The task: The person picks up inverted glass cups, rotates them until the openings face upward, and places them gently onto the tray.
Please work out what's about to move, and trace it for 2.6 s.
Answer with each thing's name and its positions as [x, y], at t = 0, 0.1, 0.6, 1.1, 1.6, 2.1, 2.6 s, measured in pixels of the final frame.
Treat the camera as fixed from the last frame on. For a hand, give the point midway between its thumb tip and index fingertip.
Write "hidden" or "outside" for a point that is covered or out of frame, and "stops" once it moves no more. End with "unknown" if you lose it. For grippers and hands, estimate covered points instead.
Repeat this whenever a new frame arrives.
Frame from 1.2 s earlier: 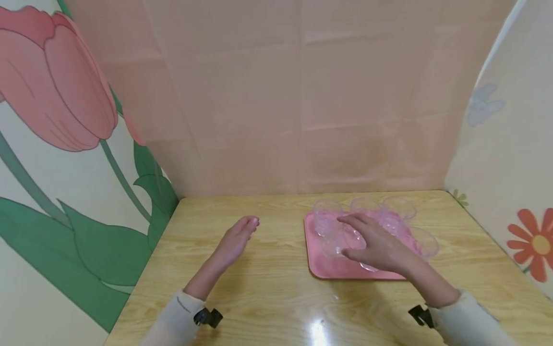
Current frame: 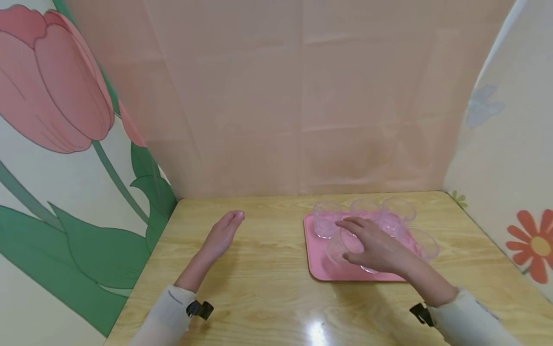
right hand: [350, 239] [350, 239] [347, 240] [346, 241] [342, 243] [337, 246] [336, 247]

